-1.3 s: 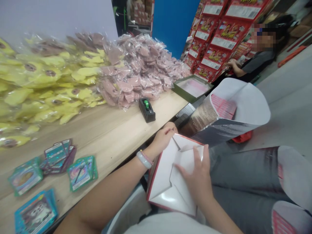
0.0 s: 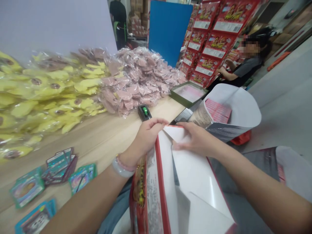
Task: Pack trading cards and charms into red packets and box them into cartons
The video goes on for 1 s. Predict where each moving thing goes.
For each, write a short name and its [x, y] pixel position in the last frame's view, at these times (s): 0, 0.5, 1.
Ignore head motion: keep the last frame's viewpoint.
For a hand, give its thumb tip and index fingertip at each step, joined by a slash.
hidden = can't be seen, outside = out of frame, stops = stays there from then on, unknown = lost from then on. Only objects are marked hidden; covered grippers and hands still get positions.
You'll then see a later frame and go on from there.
red and white carton: [180, 185] [174, 173] [173, 169]
left hand: [164, 126]/[167, 126] [148, 111]/[156, 116] [153, 109]/[162, 121]
right hand: [174, 148]/[177, 126] [169, 128]/[176, 118] [200, 137]/[188, 137]

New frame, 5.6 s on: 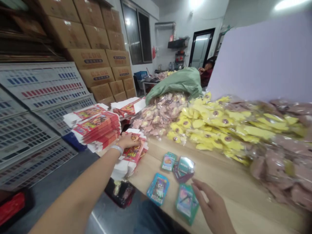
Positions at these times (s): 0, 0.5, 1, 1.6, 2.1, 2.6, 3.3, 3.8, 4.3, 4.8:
red printed packet: [131, 150] [129, 149] outside outside outside outside [267, 226] [275, 232] outside outside
left hand: [141, 143]/[131, 134] [139, 143]/[128, 131] outside/[237, 230] outside outside outside [270, 221]/[284, 216] [277, 233]/[291, 226] [256, 220]/[256, 186] [171, 165]/[176, 164]
right hand: [195, 191]/[192, 184] [199, 208]/[195, 198] unknown

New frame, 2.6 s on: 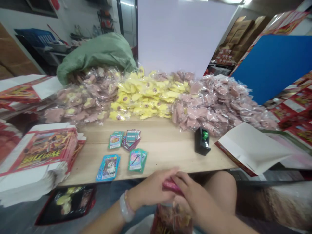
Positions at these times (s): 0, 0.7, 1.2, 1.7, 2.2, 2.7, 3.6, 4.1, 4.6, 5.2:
red printed packet: [173, 207] [176, 143] [179, 144] [178, 150] [180, 145] [180, 145] [180, 145] [180, 145] [186, 147] [174, 143]
small bunch of trading cards: hidden hidden hidden hidden [125, 135] [123, 138] [198, 124] [204, 116] [216, 110] [202, 152]
left hand: [173, 193]/[180, 171] [173, 139]/[178, 133] [175, 142]/[180, 136] [169, 142]/[168, 125] [115, 142]/[121, 139] [117, 141]/[120, 143] [191, 119]/[189, 121] [187, 131]/[190, 124] [178, 154]/[191, 139] [174, 153]/[178, 129]
right hand: [180, 197]/[171, 180] [207, 145]/[205, 147] [180, 142]/[180, 151] [179, 131]/[180, 135] [131, 142]/[127, 139] [131, 140]/[130, 143] [203, 120]/[198, 122] [203, 113]/[200, 116] [216, 113]/[215, 114] [202, 141]/[201, 148]

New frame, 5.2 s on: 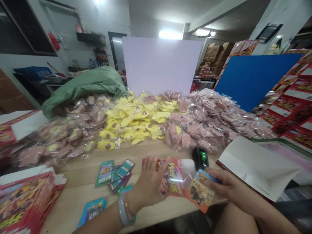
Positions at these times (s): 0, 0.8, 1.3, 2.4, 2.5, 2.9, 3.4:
red printed packet: [170, 177] [182, 203] hidden [181, 168] [183, 171] [185, 172] [185, 173]
left hand: [170, 191]/[172, 159] [177, 211]/[173, 185] unknown
right hand: [200, 175]/[200, 182] [174, 209]/[172, 209] unknown

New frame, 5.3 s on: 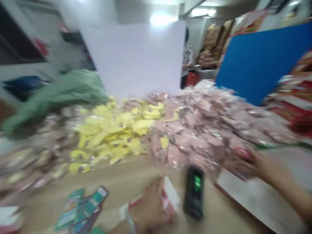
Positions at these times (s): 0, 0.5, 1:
pile of bagged yellow charms: [115, 133] [122, 136] [131, 137]
left hand: [168, 214]/[166, 182] [98, 112]/[95, 109] [111, 121]/[110, 122]

